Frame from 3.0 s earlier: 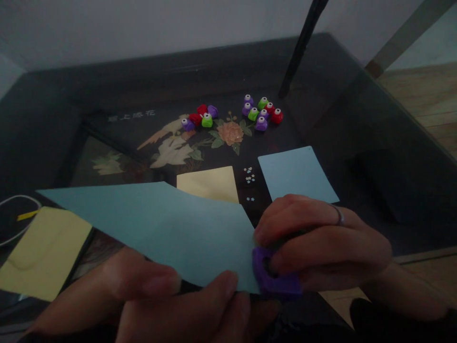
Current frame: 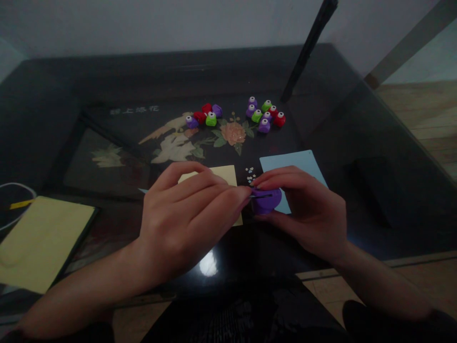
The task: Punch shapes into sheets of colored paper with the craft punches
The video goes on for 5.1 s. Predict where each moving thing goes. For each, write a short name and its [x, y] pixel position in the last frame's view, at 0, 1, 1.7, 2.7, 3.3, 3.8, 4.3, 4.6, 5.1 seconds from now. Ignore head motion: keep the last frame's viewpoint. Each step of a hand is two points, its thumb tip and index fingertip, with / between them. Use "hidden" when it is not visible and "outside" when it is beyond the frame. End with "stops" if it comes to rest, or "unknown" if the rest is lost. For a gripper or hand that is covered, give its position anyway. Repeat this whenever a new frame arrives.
purple craft punch: [266, 199] [265, 202] [261, 214] [264, 227] [262, 222] [254, 211] [240, 199] [236, 195] [251, 192]
light blue paper sheet: [144, 191] [142, 207] [142, 204] [146, 209] [238, 226] [115, 227] [103, 246] [97, 237] [220, 254]
left hand: [242, 196]/[244, 201] [253, 214]/[254, 189] [250, 219]/[254, 198] [261, 234]/[256, 215] [255, 231]/[252, 212] [244, 216]/[246, 204] [238, 207]/[232, 195] [238, 205]/[226, 195] [229, 227]/[233, 180]
right hand: [256, 218]/[260, 192] [258, 215]/[256, 200] [264, 222]/[260, 220] [272, 232]/[262, 226] [264, 233]/[262, 223] [264, 222]/[250, 213] [251, 208]/[231, 201] [245, 205]/[232, 198] [247, 209]/[251, 182]

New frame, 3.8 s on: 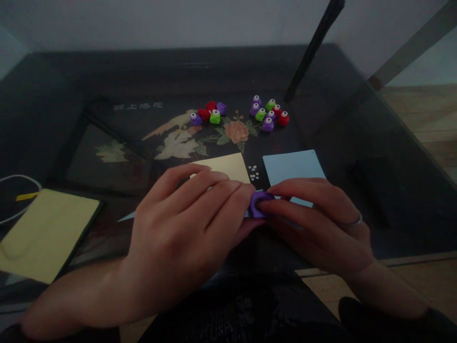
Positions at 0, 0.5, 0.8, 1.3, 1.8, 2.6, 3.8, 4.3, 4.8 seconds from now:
purple craft punch: [261, 205] [248, 194] [243, 190] [258, 187] [256, 187] [262, 190] [260, 190] [252, 191] [249, 190]
light blue paper sheet: [130, 216] [119, 234] [113, 225] [230, 243] [228, 232] [221, 229] [227, 229] [227, 239] [227, 243]
left hand: [251, 210]/[253, 198] [246, 201]/[240, 190] [246, 199]/[234, 190] [239, 219]/[243, 174] [254, 194]/[254, 180] [254, 195]/[254, 190] [257, 194]/[259, 186] [249, 197]/[253, 185] [250, 198]/[250, 187]
right hand: [270, 216]/[258, 207] [258, 203]/[239, 195] [251, 200]/[240, 192] [254, 204]/[258, 178] [258, 189]/[257, 179] [250, 202]/[250, 190] [257, 196]/[259, 188] [254, 186]/[248, 190] [253, 187]/[246, 190]

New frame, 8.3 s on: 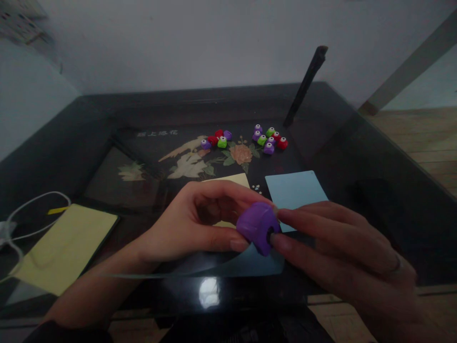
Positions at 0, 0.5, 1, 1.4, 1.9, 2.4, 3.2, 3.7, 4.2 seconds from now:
purple craft punch: [258, 227] [259, 228] [258, 230] [256, 228] [254, 216] [254, 223] [255, 235] [261, 218] [260, 215]
light blue paper sheet: [214, 267] [217, 262] [217, 262] [221, 265] [230, 257] [217, 269] [207, 277] [236, 292] [244, 262]
left hand: [259, 252]/[271, 205] [256, 248]/[275, 205] [258, 261]/[274, 209] [256, 246]/[273, 207] [255, 232]/[268, 199] [249, 229]/[270, 201] [251, 240]/[267, 211] [257, 229]/[264, 206] [257, 225]/[258, 199]

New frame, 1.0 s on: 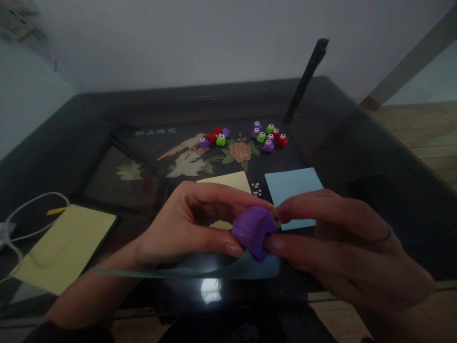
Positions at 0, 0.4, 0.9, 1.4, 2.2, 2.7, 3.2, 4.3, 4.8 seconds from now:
purple craft punch: [254, 232] [253, 229] [250, 217] [250, 224] [251, 236] [259, 218] [259, 214] [272, 218] [269, 215]
light blue paper sheet: [211, 266] [215, 269] [225, 260] [211, 273] [201, 281] [233, 294] [243, 262] [257, 216] [253, 219]
left hand: [254, 264]/[271, 209] [252, 249]/[271, 207] [251, 234]/[265, 198] [245, 230]/[267, 200] [247, 242]/[265, 211] [255, 229]/[262, 206] [255, 224]/[256, 198] [247, 218]/[249, 218] [247, 215]/[246, 217]

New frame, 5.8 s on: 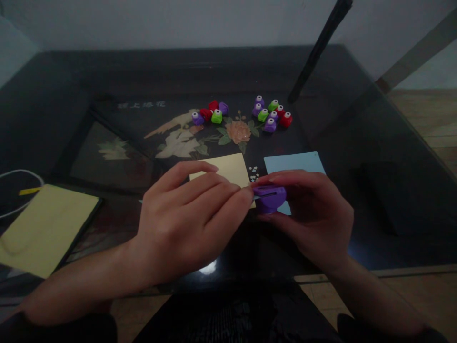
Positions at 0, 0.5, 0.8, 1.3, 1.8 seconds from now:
purple craft punch: [270, 198] [269, 199] [269, 199] [260, 213] [259, 209]
light blue paper sheet: [256, 197] [256, 197] [256, 197] [243, 217] [238, 213]
left hand: [246, 196]/[243, 206] [245, 198]/[243, 207] [246, 198]/[244, 209] [257, 224]/[257, 197] [254, 216]/[254, 200]
right hand: [258, 218]/[271, 183] [257, 219]/[271, 186] [258, 218]/[271, 187] [258, 221]/[255, 220] [255, 224]/[256, 224]

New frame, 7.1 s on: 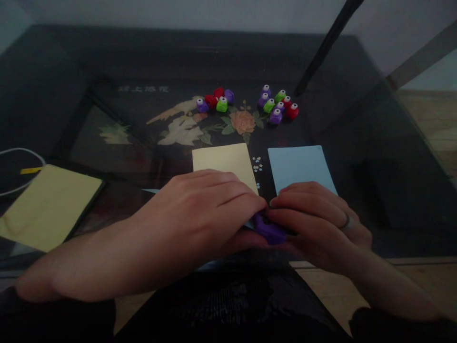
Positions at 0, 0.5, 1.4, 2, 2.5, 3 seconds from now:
purple craft punch: [270, 229] [271, 207] [268, 209] [274, 202] [274, 196] [268, 183]
light blue paper sheet: [153, 191] [248, 206] [245, 209] [243, 212] [255, 232] [247, 229]
left hand: [274, 235]/[261, 215] [253, 209]/[259, 205] unknown
right hand: [267, 235]/[264, 222] [268, 227]/[273, 201] [266, 223]/[268, 205] [274, 217]/[274, 205] [276, 188]/[275, 195] [267, 200]/[262, 196]

